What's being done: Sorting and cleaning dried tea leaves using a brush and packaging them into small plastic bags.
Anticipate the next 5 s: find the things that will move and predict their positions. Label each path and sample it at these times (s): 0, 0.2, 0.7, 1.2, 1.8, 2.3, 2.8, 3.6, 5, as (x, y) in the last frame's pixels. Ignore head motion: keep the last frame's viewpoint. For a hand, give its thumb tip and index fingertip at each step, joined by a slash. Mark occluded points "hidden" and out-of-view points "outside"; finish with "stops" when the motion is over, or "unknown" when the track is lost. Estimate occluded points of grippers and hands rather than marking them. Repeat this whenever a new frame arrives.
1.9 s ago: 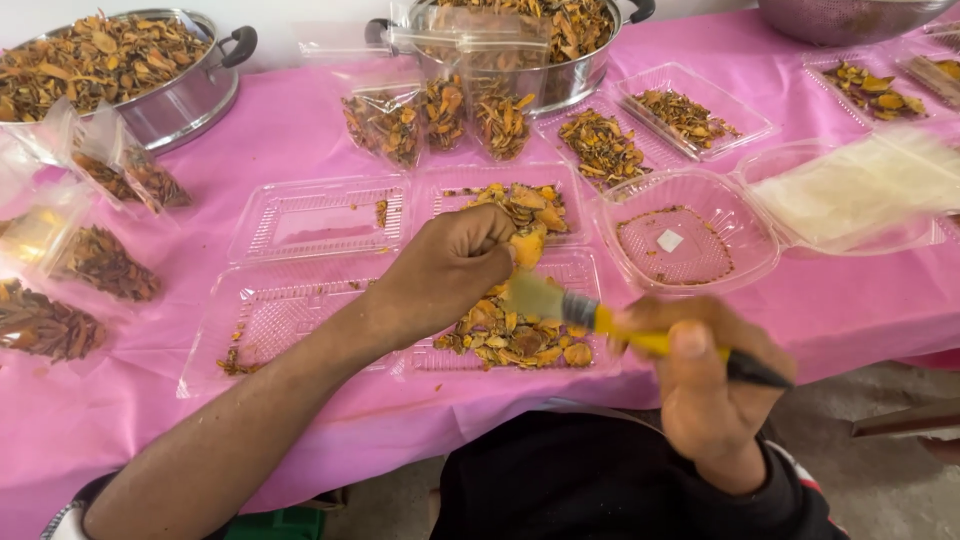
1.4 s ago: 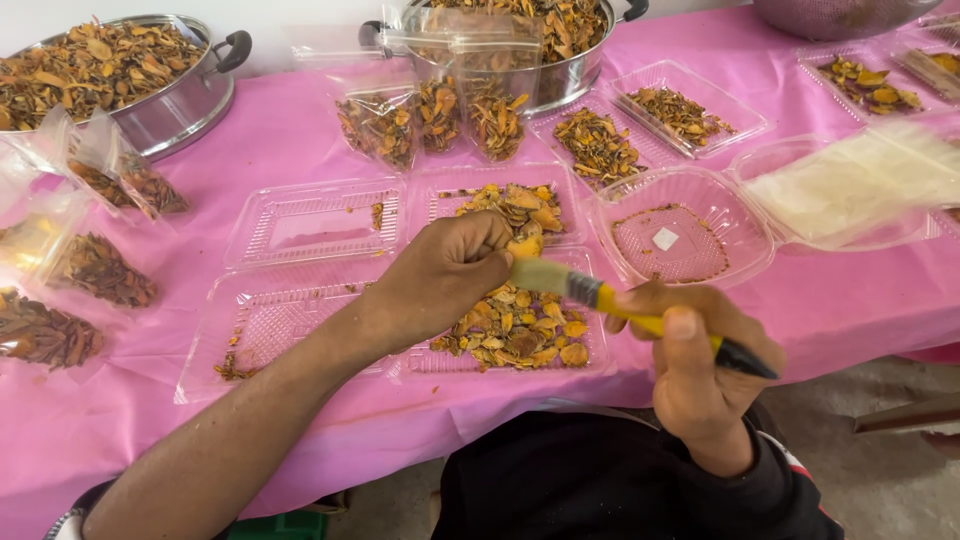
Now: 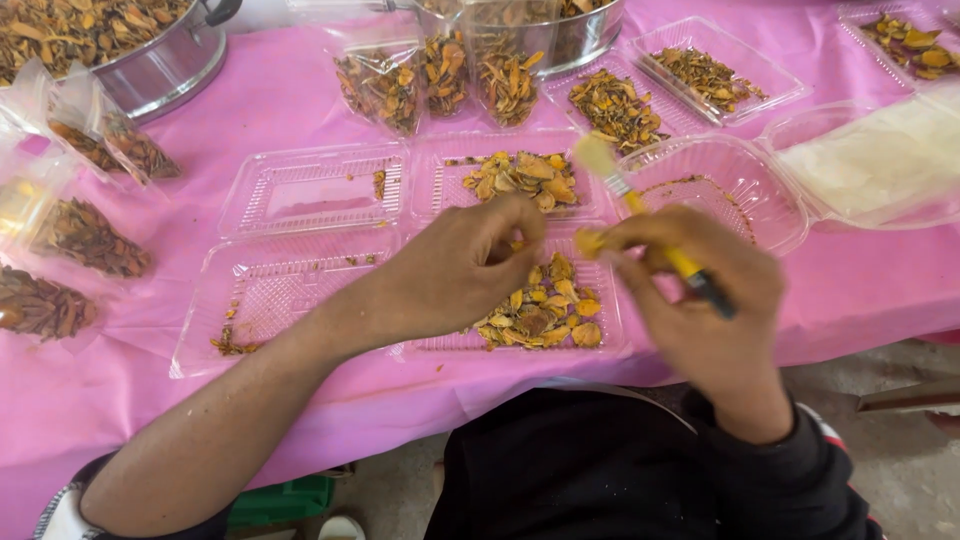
yellow-handled paintbrush: (642, 213) (744, 164) (658, 208) (599, 231) (656, 244) (701, 283) (636, 327) (593, 308) (597, 233)
round yellow dried slice: (591, 241) (682, 186) (673, 192) (664, 199) stops
broad orange dried slice: hidden hidden hidden (557, 250) (555, 244) (550, 220) (545, 215) (528, 203) (552, 272)
left hand: (536, 250)/(532, 257) (481, 289)/(447, 298) (460, 276)/(448, 288) (539, 274)/(509, 278) (518, 295)/(501, 284) (514, 271)/(507, 264) (510, 263)/(498, 268) (512, 203)/(496, 235) (546, 253)/(528, 283)
right hand: (601, 248)/(606, 245) (695, 186)/(702, 186) (605, 262)/(604, 253) (557, 278)/(561, 262) (691, 256)/(648, 212) (810, 350)/(738, 294) (738, 351)/(652, 339) (642, 359)/(597, 325) (580, 274)/(567, 266)

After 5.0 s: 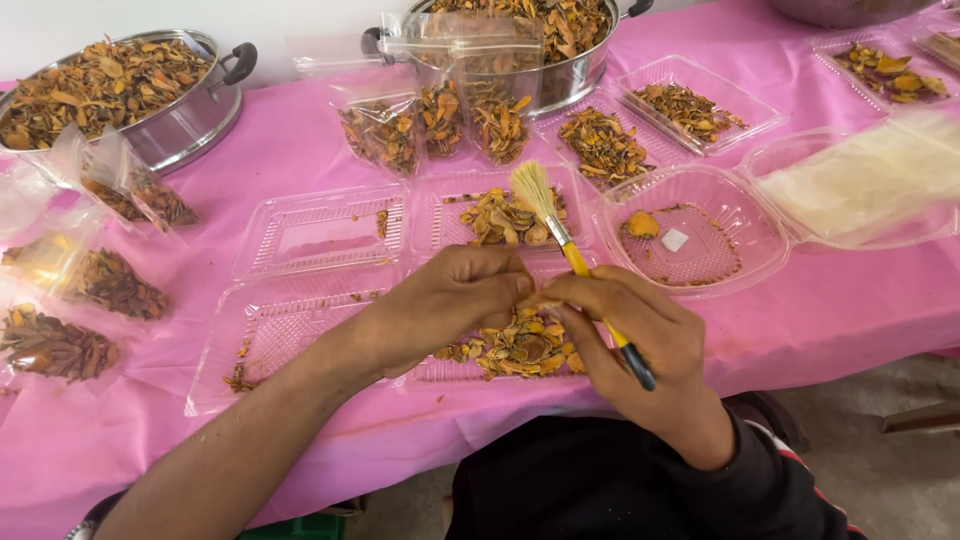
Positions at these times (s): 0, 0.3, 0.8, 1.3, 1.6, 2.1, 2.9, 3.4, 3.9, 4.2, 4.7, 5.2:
yellow-handled paintbrush: (576, 261) (586, 264) (665, 246) (678, 298) (672, 283) (626, 305) (652, 279) (618, 245) (714, 189) (689, 187) (665, 210) (646, 230)
broad orange dried slice: (537, 299) (560, 294) (543, 255) (540, 258) (538, 260) (528, 255) (531, 243) (583, 275) (673, 234) hidden hidden hidden
left hand: (532, 281)/(516, 310) (541, 297)/(538, 299) (524, 279)/(507, 285) (522, 271)/(506, 280) (520, 280)/(486, 289) (504, 270)/(480, 278) (494, 283)/(489, 282) (539, 299)/(536, 308) (461, 305)/(472, 308) (450, 301)/(457, 312) (476, 303)/(457, 308) (466, 305)/(445, 308)
right hand: (563, 300)/(549, 292) (570, 288)/(578, 274) (711, 249)/(681, 225) (764, 301)/(712, 298) (736, 319)/(704, 283) (656, 330)/(626, 306) (686, 300)/(657, 283) (586, 278)/(599, 264) (682, 220)/(683, 211) (664, 228)/(657, 212) (653, 253)/(626, 243) (630, 272)/(608, 268)

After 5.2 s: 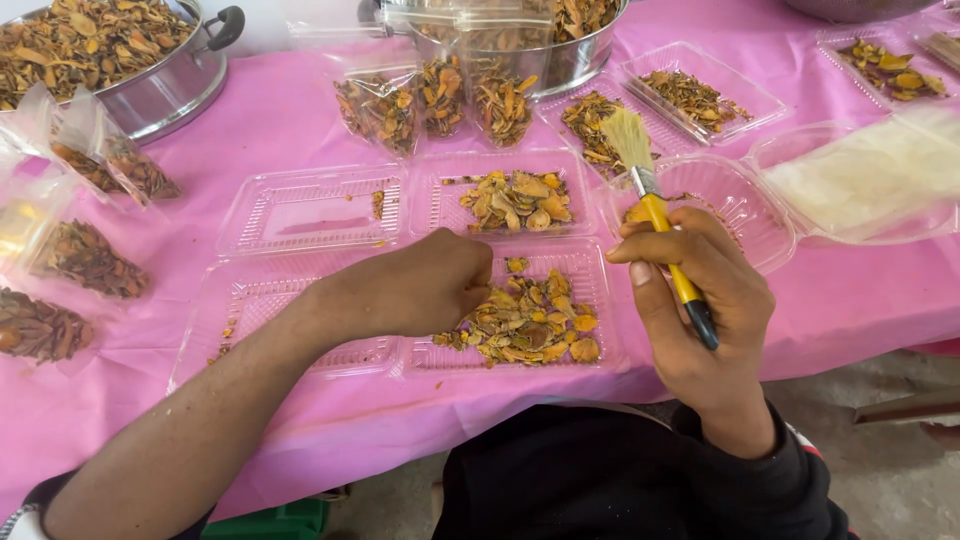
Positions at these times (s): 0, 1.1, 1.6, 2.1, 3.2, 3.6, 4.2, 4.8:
yellow-handled paintbrush: (658, 216) (588, 216) (589, 212) (602, 215) (587, 209) (654, 291) (625, 327) (643, 305)
narrow yellow dried slice: hidden (532, 284) (537, 284) (544, 281) (538, 285) (522, 247) stops
left hand: (465, 290)/(445, 294) (525, 273)/(515, 289) (521, 285)/(521, 302) (525, 278)/(524, 298) (523, 282)/(517, 301) (507, 261)/(463, 261) (522, 234)/(485, 261) (500, 243)/(480, 260)
right hand: (640, 259)/(618, 254) (552, 271)/(554, 268) (562, 269)/(561, 275) (570, 269)/(572, 278) (555, 265)/(556, 277) (698, 322)/(678, 268) (662, 335)/(628, 294) (681, 321)/(634, 286)

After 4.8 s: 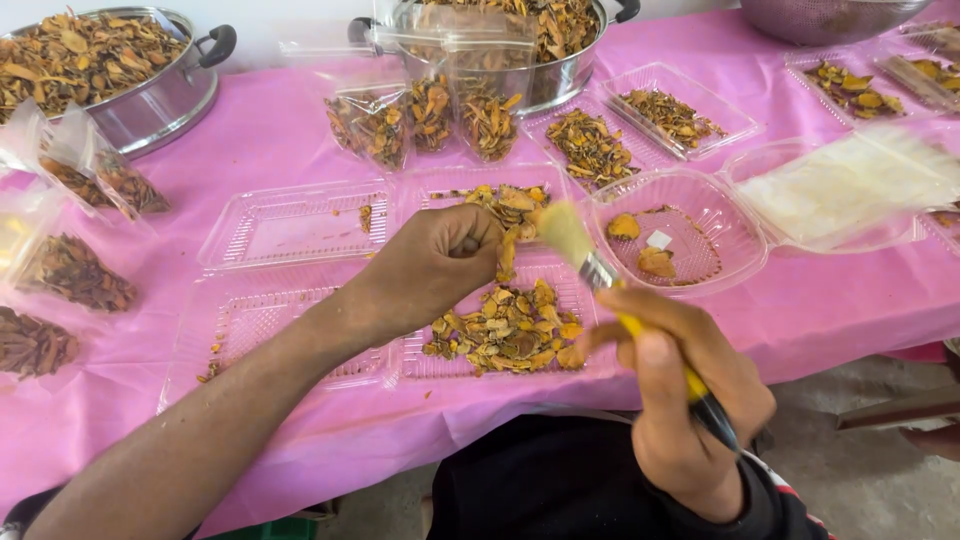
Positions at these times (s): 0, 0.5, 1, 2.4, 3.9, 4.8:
yellow-handled paintbrush: (626, 312) (558, 244) (563, 260) (597, 340) (686, 305) (628, 340)
narrow yellow dried slice: (507, 255) (516, 252) (515, 239) (504, 224) (654, 239) (654, 239)
left hand: (489, 254)/(470, 270) (515, 254)/(504, 283) (510, 253)/(489, 269) (499, 246)/(478, 260) (514, 321)/(506, 337) (511, 292)/(502, 303)
right hand: (660, 326)/(616, 294) (521, 271)/(525, 252) (524, 256)/(521, 265) (628, 385)/(591, 319) (710, 316)/(695, 283) (650, 349)/(621, 330)

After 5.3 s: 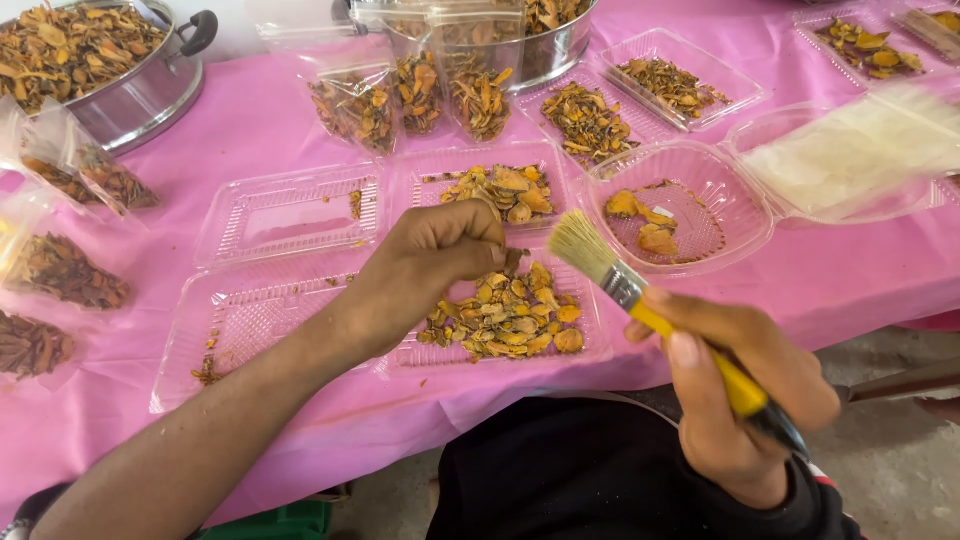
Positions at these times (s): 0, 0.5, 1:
yellow-handled paintbrush: (657, 316) (590, 340) (626, 346)
dark brown dried slice: (513, 260) (494, 257) (503, 257)
right hand: (685, 324)/(664, 291) (607, 370)/(583, 340) (644, 361)/(618, 330)

